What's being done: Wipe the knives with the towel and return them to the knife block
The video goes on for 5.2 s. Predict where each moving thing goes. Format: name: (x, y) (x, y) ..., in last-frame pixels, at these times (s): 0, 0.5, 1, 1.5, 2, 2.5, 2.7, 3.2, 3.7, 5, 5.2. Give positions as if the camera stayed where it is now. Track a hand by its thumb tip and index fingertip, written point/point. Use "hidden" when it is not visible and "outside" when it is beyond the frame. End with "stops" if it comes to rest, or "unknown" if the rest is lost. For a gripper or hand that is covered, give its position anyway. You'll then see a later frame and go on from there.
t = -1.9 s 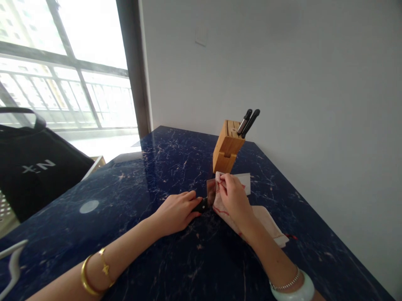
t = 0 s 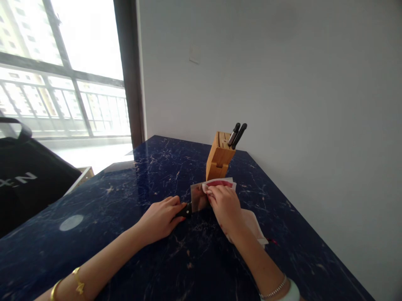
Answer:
red and white towel: (242, 220) (245, 220) (243, 218) (248, 221) (240, 224) (239, 226) (239, 227) (241, 228) (243, 230) (229, 223) (228, 225)
right hand: (211, 194)/(209, 192) (216, 191)/(214, 189) (236, 183)/(234, 181) (233, 193)/(227, 193) (203, 200)/(199, 202) (198, 204)/(195, 207) (199, 205)/(196, 208) (197, 208)/(194, 212) (219, 199)/(215, 201) (203, 194)/(199, 191) (210, 192)/(206, 189)

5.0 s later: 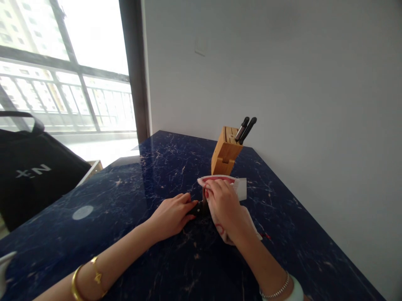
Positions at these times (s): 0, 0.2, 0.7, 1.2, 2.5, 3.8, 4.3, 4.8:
red and white towel: (236, 217) (235, 220) (235, 222) (238, 222) (253, 225) (250, 223) (262, 226) (266, 227)
right hand: (210, 188)/(206, 185) (217, 187)/(213, 183) (220, 187)/(215, 183) (222, 186)/(216, 183) (233, 191)/(227, 191) (206, 203)/(203, 208) (233, 196)/(226, 199) (244, 190)/(238, 191)

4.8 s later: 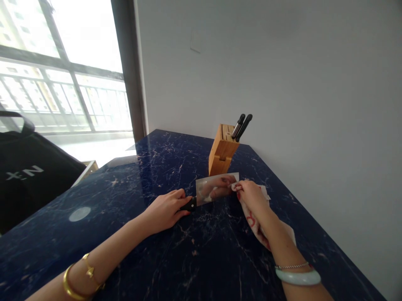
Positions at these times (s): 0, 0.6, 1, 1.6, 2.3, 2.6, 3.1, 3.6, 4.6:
black-handled cleaver: (212, 189) (213, 189) (213, 188) (213, 188) (212, 187) (212, 187) (213, 188) (213, 189) (200, 194)
red and white towel: (263, 222) (252, 218) (249, 222) (249, 224) (249, 224) (249, 225) (250, 225) (251, 225) (255, 226)
left hand: (189, 210)/(194, 200) (192, 212)/(195, 201) (191, 212)/(196, 202) (190, 212)/(195, 201) (191, 212)/(195, 200) (191, 212)/(195, 201) (191, 212)/(195, 200) (190, 212)/(195, 201) (186, 205)/(185, 209)
right hand: (241, 187)/(235, 188) (213, 191)/(210, 194) (204, 199)/(203, 204) (204, 198)/(205, 201) (203, 200)/(203, 204) (203, 200)/(202, 204) (203, 201)/(202, 205) (202, 204)/(201, 209) (223, 187)/(220, 189)

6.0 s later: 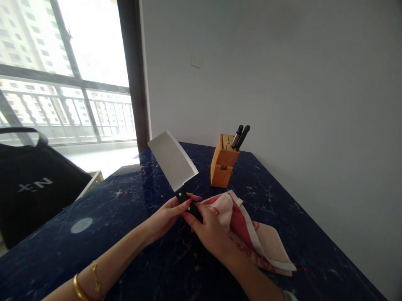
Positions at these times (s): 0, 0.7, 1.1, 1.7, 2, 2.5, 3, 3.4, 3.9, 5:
black-handled cleaver: (175, 166) (151, 179) (152, 180) (160, 186) (168, 188) (172, 190) stops
red and white towel: (248, 231) (244, 235) (253, 226) (260, 225) (263, 228) (244, 222) (245, 224) (244, 223) (244, 223) (249, 224)
left hand: (189, 201)/(197, 195) (160, 180)/(164, 179) (166, 183)/(166, 179) (178, 191)/(176, 184) (184, 195)/(183, 188) (188, 200)/(189, 194) (189, 200)/(190, 194) (186, 197)/(185, 191) (187, 198)/(187, 192) (189, 201)/(187, 192)
right hand: (186, 211)/(185, 208) (213, 210)/(218, 204) (223, 208)/(218, 213) (219, 201)/(216, 197) (227, 196)/(226, 192) (201, 205)/(200, 200) (203, 202)/(204, 202) (203, 202)/(203, 203) (204, 202)/(203, 202) (215, 201)/(214, 201)

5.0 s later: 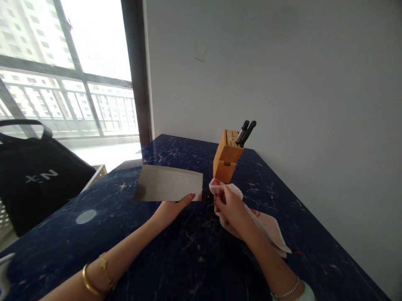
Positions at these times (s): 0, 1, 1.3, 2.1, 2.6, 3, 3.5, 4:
black-handled cleaver: (177, 185) (174, 183) (171, 183) (175, 183) (166, 183) (175, 181) (179, 163) (173, 173)
red and white towel: (253, 219) (263, 223) (263, 223) (255, 222) (259, 224) (262, 225) (252, 228) (252, 226)
left hand: (193, 195)/(191, 187) (190, 191)/(190, 188) (187, 189)/(188, 186) (190, 192)/(191, 191) (180, 188)/(182, 187) (182, 180)/(189, 185) (179, 181)/(182, 173) (176, 179)/(179, 177)
right hand: (218, 196)/(218, 196) (229, 194)/(227, 196) (224, 196)/(224, 198) (217, 196)/(216, 197) (214, 199)/(216, 184) (216, 192)/(217, 191) (223, 186)/(219, 180) (224, 186)/(224, 189)

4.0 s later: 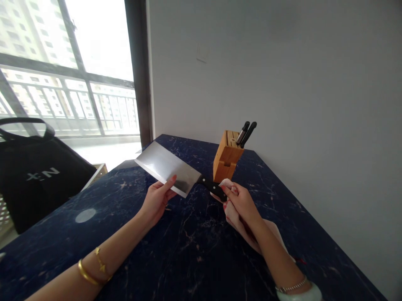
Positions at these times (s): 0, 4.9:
red and white towel: (252, 227) (242, 228)

